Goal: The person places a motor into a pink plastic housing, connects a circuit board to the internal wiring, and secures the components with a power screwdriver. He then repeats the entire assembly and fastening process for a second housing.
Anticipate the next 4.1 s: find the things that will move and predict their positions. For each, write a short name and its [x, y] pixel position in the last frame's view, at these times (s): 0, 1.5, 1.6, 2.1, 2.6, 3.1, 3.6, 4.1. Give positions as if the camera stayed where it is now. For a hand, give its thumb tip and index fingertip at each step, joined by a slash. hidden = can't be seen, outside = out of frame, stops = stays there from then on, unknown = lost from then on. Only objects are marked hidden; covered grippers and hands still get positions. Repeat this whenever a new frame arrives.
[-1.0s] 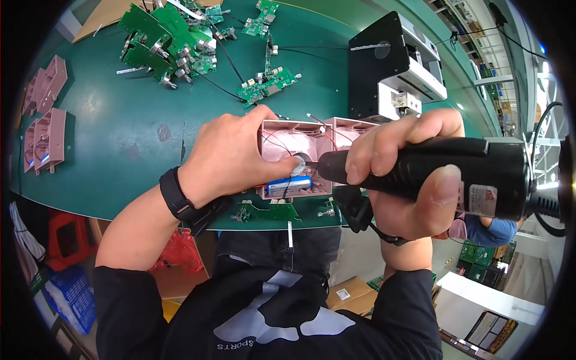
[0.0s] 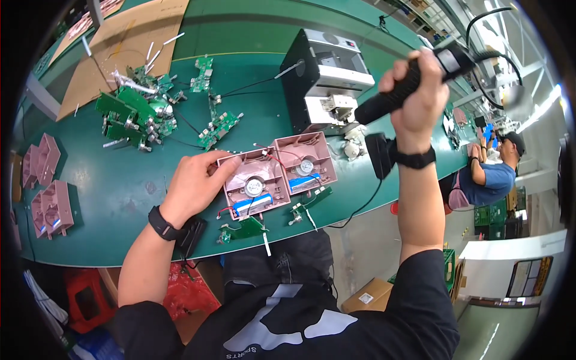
black power screwdriver: [409, 85] [438, 117] [426, 114] [386, 120] [375, 124] stops
left hand: [235, 160]/[230, 163] [232, 159]/[230, 163] [230, 159]/[229, 161] [215, 166]/[222, 161] [215, 163]/[219, 163] [213, 167]/[221, 163] [225, 154]/[231, 155] [236, 144]/[239, 144]
right hand: [434, 60]/[412, 58] [449, 80]/[441, 83] [431, 80]/[428, 86] [382, 109]/[383, 97] [338, 200]/[334, 178] [340, 201]/[332, 181] [312, 187]/[318, 174] [298, 186]/[312, 193]

